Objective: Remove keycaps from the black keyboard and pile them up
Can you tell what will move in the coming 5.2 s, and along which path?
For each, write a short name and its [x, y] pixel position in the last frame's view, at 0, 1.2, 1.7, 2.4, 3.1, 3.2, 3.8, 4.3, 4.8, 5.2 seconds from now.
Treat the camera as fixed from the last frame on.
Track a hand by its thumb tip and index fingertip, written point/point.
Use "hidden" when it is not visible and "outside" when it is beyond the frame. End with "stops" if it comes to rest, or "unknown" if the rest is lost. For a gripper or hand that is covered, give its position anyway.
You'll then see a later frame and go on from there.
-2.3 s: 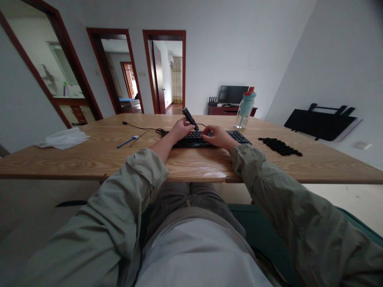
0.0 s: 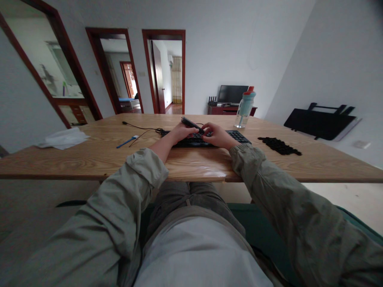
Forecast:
black keycap puller tool: [190, 124] [184, 118] [186, 117] [186, 117] [187, 118] [187, 118] [190, 119] [197, 125] [211, 114] [218, 116]
left hand: [199, 131]/[199, 129] [193, 121]/[190, 124] [194, 123]/[191, 125] [193, 123]/[191, 125] [194, 123]/[192, 125] [195, 123]/[193, 126] [196, 124]/[196, 128] [203, 130]/[201, 126] [201, 127]/[200, 125] [202, 133]/[203, 128]
right hand: [202, 138]/[201, 131] [203, 135]/[201, 134] [199, 141]/[194, 137] [200, 140]/[195, 133] [199, 142]/[191, 132] [199, 142]/[192, 131] [200, 140]/[194, 129] [203, 132]/[202, 127] [207, 123]/[209, 123] [210, 121]/[210, 122]

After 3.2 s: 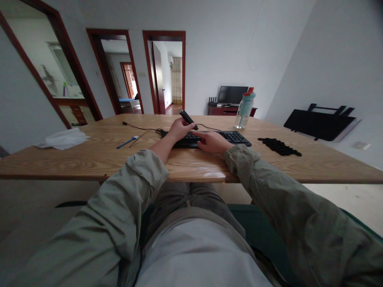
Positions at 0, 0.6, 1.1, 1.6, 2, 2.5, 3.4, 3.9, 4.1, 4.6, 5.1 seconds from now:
black keycap puller tool: [187, 119] [190, 120] [197, 126] [211, 115] [218, 117] [221, 121] [221, 122] [221, 122] [221, 122] [220, 122] [216, 119]
left hand: [195, 124]/[193, 126] [197, 125]/[196, 128] [203, 131]/[201, 127] [201, 128]/[200, 126] [202, 134]/[203, 129] [193, 134]/[194, 130] [193, 136]/[194, 135] stops
right hand: [199, 143]/[192, 132] [201, 140]/[194, 129] [203, 133]/[202, 127] [207, 124]/[210, 124] [210, 122]/[210, 123] [210, 125]/[210, 131] [211, 126]/[210, 131] [211, 128]/[211, 133] [211, 127]/[211, 132] [211, 127]/[211, 131] [209, 125]/[209, 130]

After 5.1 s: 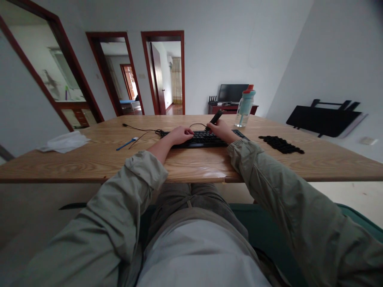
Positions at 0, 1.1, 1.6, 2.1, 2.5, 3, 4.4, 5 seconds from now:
black keycap puller tool: [215, 118] [215, 124] [215, 136] [214, 131] [214, 124] [211, 118] stops
right hand: [208, 125]/[209, 129] [206, 133]/[206, 131] [208, 142]/[207, 138] [204, 137]/[205, 134] [204, 133]/[205, 134] [202, 131]/[205, 132] stops

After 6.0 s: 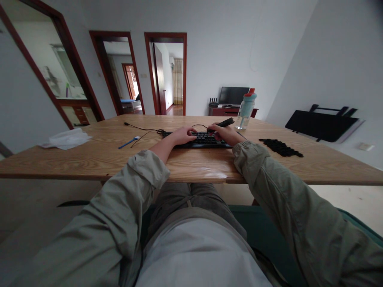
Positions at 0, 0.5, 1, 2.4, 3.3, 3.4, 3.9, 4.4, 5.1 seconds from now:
right hand: [209, 126]/[209, 131] [205, 132]/[206, 132] [206, 135]/[203, 131] [208, 133]/[209, 132] [210, 135]/[208, 133] [210, 135]/[208, 134] [210, 134]/[208, 132] stops

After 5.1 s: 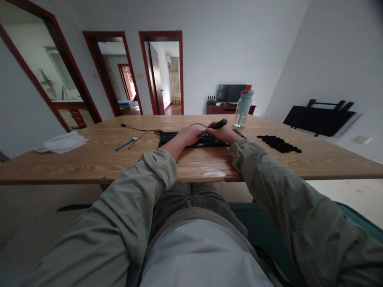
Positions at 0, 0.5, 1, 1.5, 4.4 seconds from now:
black keycap puller tool: [218, 124] [215, 132] [211, 138] [210, 124] [204, 115]
left hand: [200, 136]/[198, 138] [201, 137]/[199, 139] [194, 138]/[193, 137] [196, 138]/[198, 137] [205, 118]/[205, 117]
right hand: [206, 131]/[207, 131] [204, 138]/[204, 137] [202, 142]/[204, 140] [201, 134]/[203, 134] [201, 130]/[200, 125]

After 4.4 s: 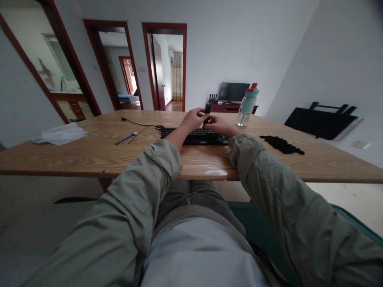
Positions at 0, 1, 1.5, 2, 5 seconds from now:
black keycap puller tool: [208, 112] [206, 111] [209, 112] [219, 112] [313, 145]
left hand: [209, 115]/[208, 114] [200, 138]/[197, 132] unknown
right hand: [203, 128]/[203, 122] [200, 113]/[199, 122] [206, 115]/[201, 119] [220, 107]/[218, 112] [306, 158]/[307, 158]

